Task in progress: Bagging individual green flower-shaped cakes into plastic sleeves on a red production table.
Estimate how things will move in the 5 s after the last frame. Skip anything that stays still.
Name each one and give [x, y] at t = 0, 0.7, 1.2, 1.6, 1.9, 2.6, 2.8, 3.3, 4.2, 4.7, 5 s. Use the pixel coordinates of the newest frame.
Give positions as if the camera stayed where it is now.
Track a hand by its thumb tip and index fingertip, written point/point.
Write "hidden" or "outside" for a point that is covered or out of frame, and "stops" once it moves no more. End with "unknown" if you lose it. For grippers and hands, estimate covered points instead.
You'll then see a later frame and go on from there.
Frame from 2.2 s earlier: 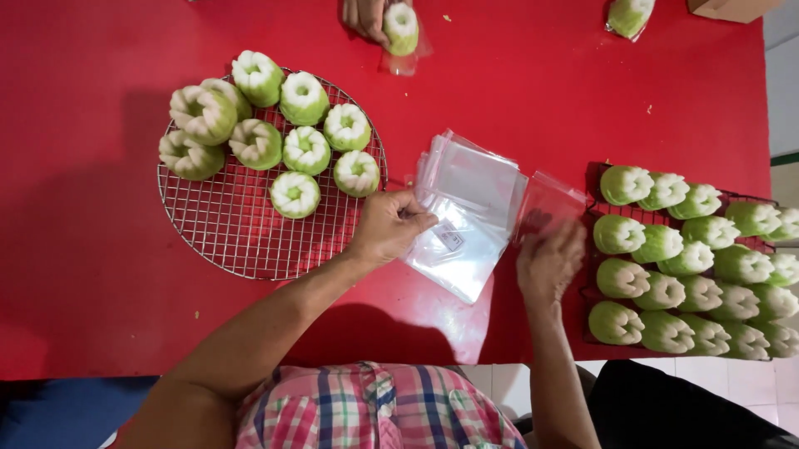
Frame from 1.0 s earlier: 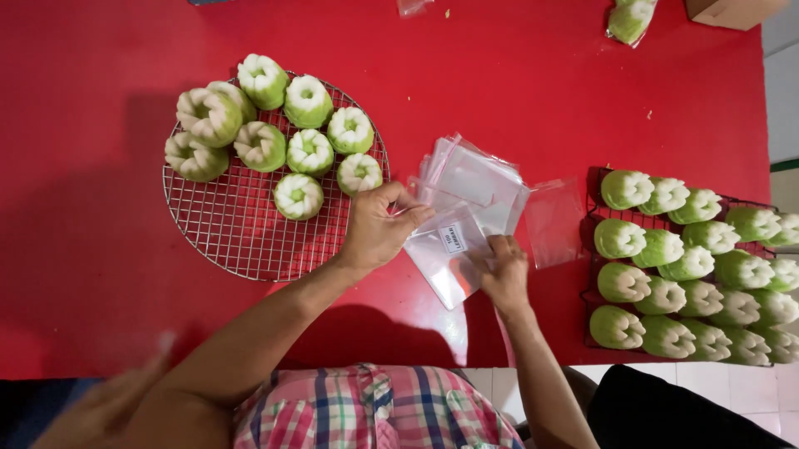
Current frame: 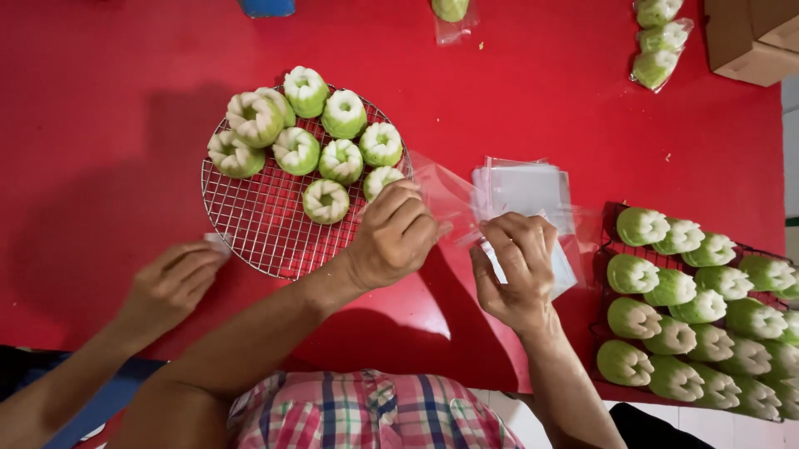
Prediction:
green flower-shaped cake: [382, 182] [382, 182] [382, 182] [382, 182] [382, 182] [382, 182] [382, 182] [382, 182] [385, 190] [416, 193] [376, 198]
clear plastic sleeve: [447, 200] [437, 208] [363, 234] [343, 232] [331, 237] [311, 244] [312, 239] [317, 237] [307, 216] [300, 200] [297, 198]
left hand: [454, 222]/[429, 229] [418, 217]/[343, 170] [346, 189]/[310, 166] [347, 208]/[315, 176] [354, 219]/[295, 181] [331, 211]/[280, 173] [325, 212]/[288, 177] [332, 207]/[298, 173] [266, 152]/[275, 144] [249, 148]/[258, 118] [235, 156]/[251, 102]
right hand: [476, 243]/[480, 230] [455, 223]/[440, 216] [352, 274]/[345, 234] [351, 279]/[328, 241] [327, 289]/[309, 252] [308, 289]/[290, 251] [309, 285]/[292, 253] [316, 285]/[300, 259] [384, 212]/[405, 171] [406, 223]/[435, 188] [374, 227]/[404, 175]

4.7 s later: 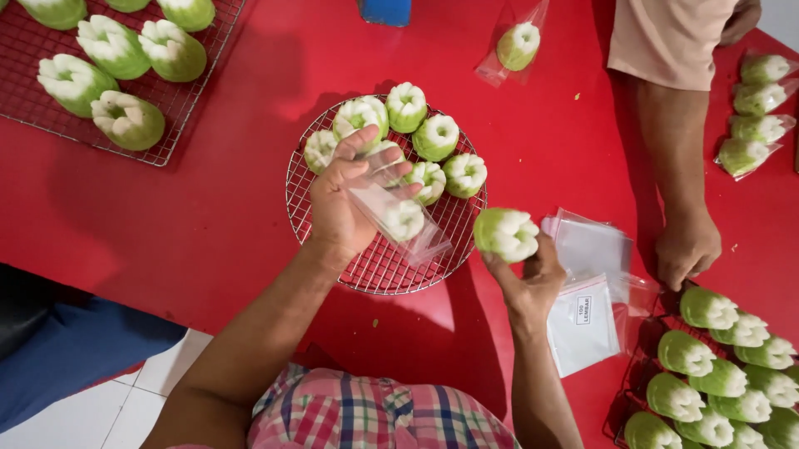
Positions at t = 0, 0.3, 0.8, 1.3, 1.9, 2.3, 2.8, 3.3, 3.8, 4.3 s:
green flower-shaped cake: [504, 234] [459, 227] [467, 235] stops
clear plastic sleeve: [397, 218] [399, 218] [425, 203] [446, 225] [455, 234] [456, 240] [463, 235] [465, 238] [420, 241] [403, 248]
left hand: [367, 159]/[376, 129] [356, 167]/[377, 115] [378, 167]/[405, 118] [416, 235]/[427, 212] [441, 236]/[423, 248] [435, 240]/[439, 240] [446, 234]/[429, 249] [457, 235]/[432, 258] [406, 208]/[362, 162] [418, 221]/[387, 180]
right hand: [479, 257]/[515, 229] [440, 250]/[484, 208] [446, 248]/[446, 242] [485, 242]/[484, 236] [521, 247]/[525, 227] [498, 244]/[504, 234] [508, 250]/[515, 229] [498, 249]/[497, 222] [460, 277]/[430, 259] [407, 301]/[385, 280]

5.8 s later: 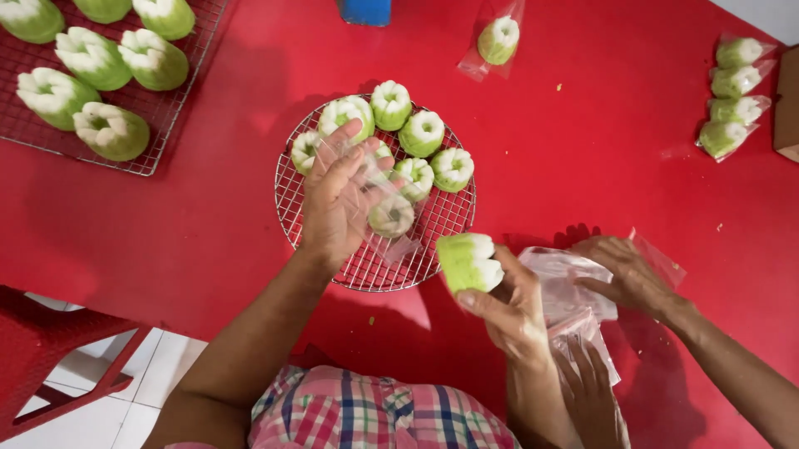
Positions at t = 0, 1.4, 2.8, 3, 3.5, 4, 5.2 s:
green flower-shaped cake: [468, 263] [431, 233] [460, 198] [464, 199] [467, 194] [471, 197] [470, 189]
clear plastic sleeve: [377, 206] [403, 186] [452, 144] [459, 142] [469, 135] [476, 144] [470, 136]
left hand: [360, 151]/[358, 126] [371, 136]/[386, 128] [421, 205]/[426, 204] [429, 201]/[431, 194] [443, 197]/[445, 197] [447, 169]/[448, 163] [454, 196]/[460, 189]
right hand: [457, 301]/[469, 253] [417, 267]/[452, 215] [434, 216]/[471, 183] [441, 216]/[481, 185] [442, 205]/[481, 182] [441, 211]/[481, 182] [444, 212]/[477, 182]

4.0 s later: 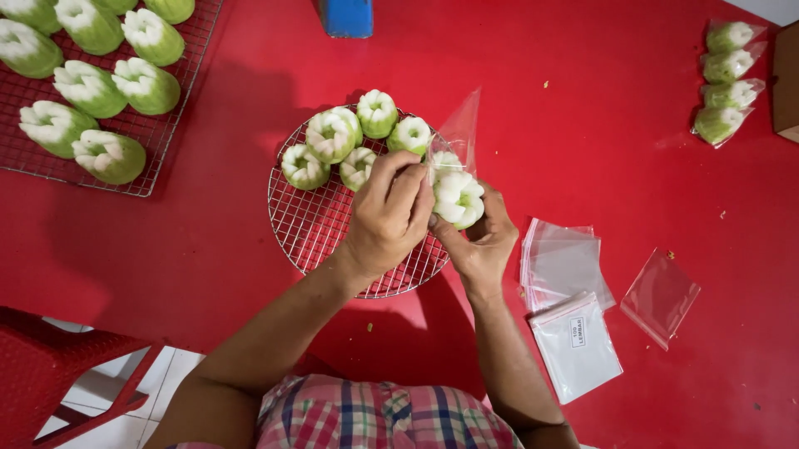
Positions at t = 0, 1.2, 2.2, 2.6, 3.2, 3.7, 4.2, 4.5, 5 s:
green flower-shaped cake: [456, 200] [453, 192] [445, 182] [450, 175] [434, 174] [423, 181] [418, 178] [415, 186] [428, 186]
clear plastic sleeve: [454, 147] [447, 140] [430, 138] [444, 141] [429, 149] [421, 166] [419, 167] [417, 176] [425, 195]
left hand: [425, 174]/[425, 168] [431, 200]/[437, 194] [435, 210]/[446, 198] [447, 219]/[451, 213] [454, 228]/[457, 218] [446, 226]/[449, 220] [449, 239]/[453, 236] [449, 238]/[453, 235] [427, 236]/[419, 219]
right hand: [427, 216]/[464, 185] [429, 216]/[460, 185] [430, 216]/[451, 174] [436, 199]/[469, 172] [421, 192]/[448, 173] [415, 205]/[431, 174] [407, 190]/[428, 171] [434, 216]/[434, 163] [427, 207]/[439, 169]

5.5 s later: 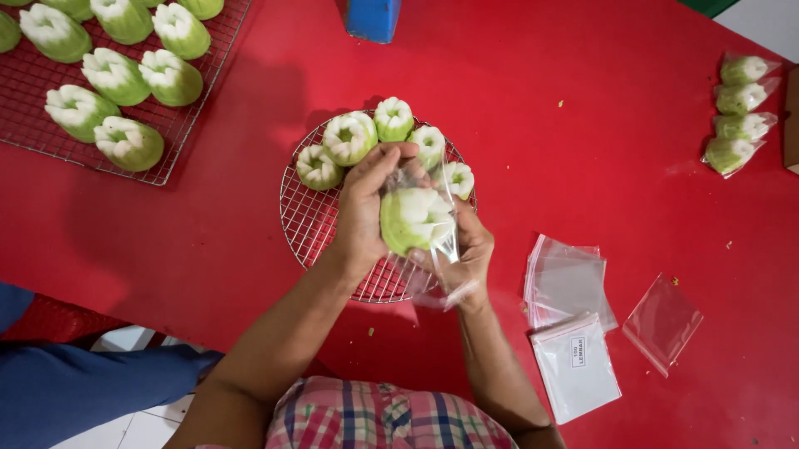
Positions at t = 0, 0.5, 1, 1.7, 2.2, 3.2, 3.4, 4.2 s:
green flower-shaped cake: [416, 221] [426, 222] [441, 197] [391, 205] [409, 222] [439, 215] [429, 226] [456, 218]
clear plastic sleeve: [423, 233] [430, 233] [444, 200] [399, 223] [419, 232] [448, 234] [439, 238] [464, 227]
left hand: [394, 152]/[412, 149] [396, 166]/[419, 173] [452, 238]/[426, 175] [357, 154]/[398, 154] [383, 164]/[414, 169] [402, 161]/[443, 175] [392, 163]/[433, 179] [412, 158]/[446, 172]
right hand: [410, 254]/[437, 198] [414, 250]/[435, 194] [430, 223]/[467, 180] [430, 227]/[436, 196] [461, 219]/[449, 218] [468, 228]/[473, 197] [470, 225]/[460, 213] [444, 247]/[482, 199]

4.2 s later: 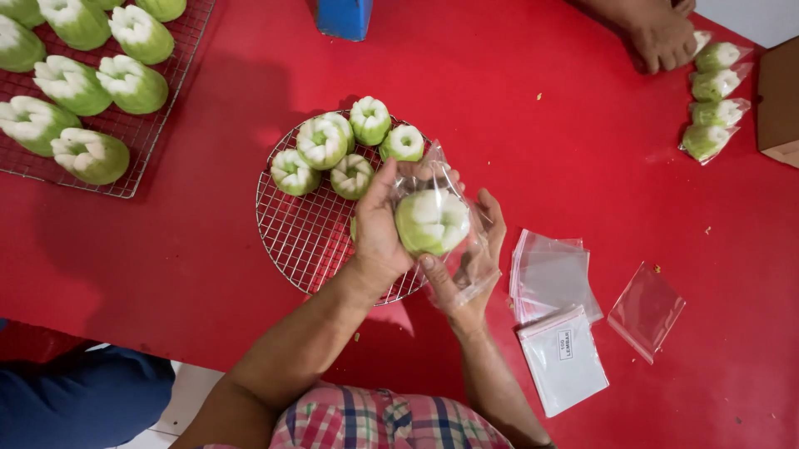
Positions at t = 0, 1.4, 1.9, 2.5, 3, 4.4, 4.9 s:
green flower-shaped cake: [432, 222] [426, 208] [441, 180] [448, 152] [452, 44] [467, 81] [467, 81]
clear plastic sleeve: [441, 231] [432, 209] [444, 192] [454, 165] [455, 48] [464, 90] [464, 90]
clear plastic sleeve: hidden hidden hidden hidden hidden [537, 269] [551, 289]
left hand: [386, 161]/[421, 174] [441, 258]/[388, 200] [455, 259]/[409, 190] [414, 154]/[414, 133] [335, 180]/[352, 159] [476, 275]/[477, 267] [517, 258]/[483, 232]
right hand: [420, 252]/[457, 201] [407, 235]/[443, 193] [428, 209]/[452, 179] [432, 183]/[456, 156] [436, 67]/[461, 48] [523, 268]/[525, 260] [571, 285]/[565, 286]

